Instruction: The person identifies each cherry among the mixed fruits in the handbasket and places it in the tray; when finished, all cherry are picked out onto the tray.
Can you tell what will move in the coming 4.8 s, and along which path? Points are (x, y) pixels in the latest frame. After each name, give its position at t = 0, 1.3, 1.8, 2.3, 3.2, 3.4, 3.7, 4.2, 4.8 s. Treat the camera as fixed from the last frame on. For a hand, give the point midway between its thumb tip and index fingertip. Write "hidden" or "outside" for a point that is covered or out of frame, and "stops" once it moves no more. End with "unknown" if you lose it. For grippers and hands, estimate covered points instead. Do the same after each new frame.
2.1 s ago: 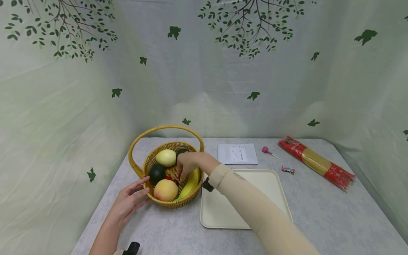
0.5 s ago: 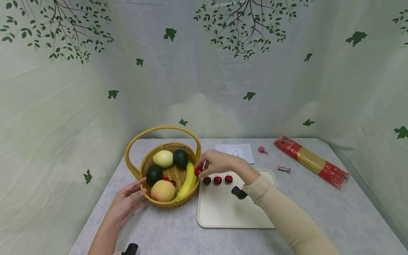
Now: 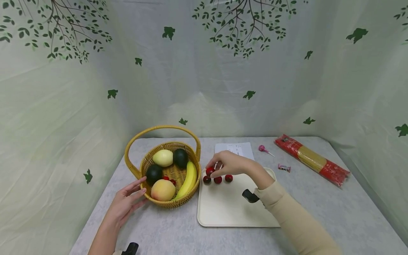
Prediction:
red cherry: (210, 171) (237, 173) (240, 175) (241, 177) stops
right hand: (203, 173) (230, 175) (233, 177) (235, 179) (234, 178) (234, 177) (230, 171) (206, 170) (181, 171)

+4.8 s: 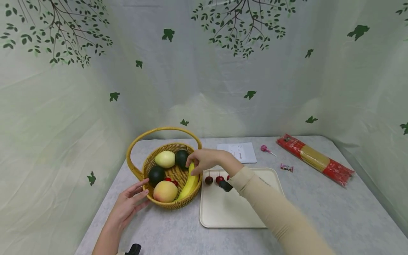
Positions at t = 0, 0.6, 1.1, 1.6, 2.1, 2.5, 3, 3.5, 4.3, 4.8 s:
right hand: (183, 172) (164, 174) (163, 177) (162, 180) (163, 180) (166, 182) (170, 182) (167, 182) (168, 183) (168, 178)

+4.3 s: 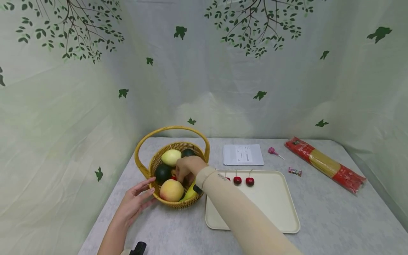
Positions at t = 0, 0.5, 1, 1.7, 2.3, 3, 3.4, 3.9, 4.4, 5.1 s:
red cherry: hidden hidden (188, 168) (205, 166) (239, 164) (261, 176) (262, 179) stops
right hand: (174, 182) (175, 177) (183, 170) (198, 169) (232, 167) (252, 178) (253, 180) stops

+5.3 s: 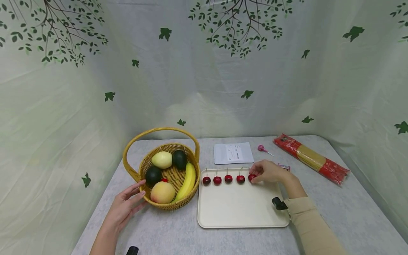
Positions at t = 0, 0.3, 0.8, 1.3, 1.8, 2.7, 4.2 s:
right hand: (244, 178) (243, 175) (217, 170) (183, 174) (165, 177) (158, 182) (162, 183)

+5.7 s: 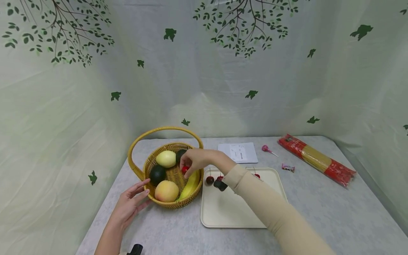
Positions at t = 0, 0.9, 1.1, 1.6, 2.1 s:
red cherry: (186, 169) (213, 168) (219, 168) (234, 168) (257, 167)
right hand: (178, 174) (206, 173) (212, 172) (226, 171) (248, 169)

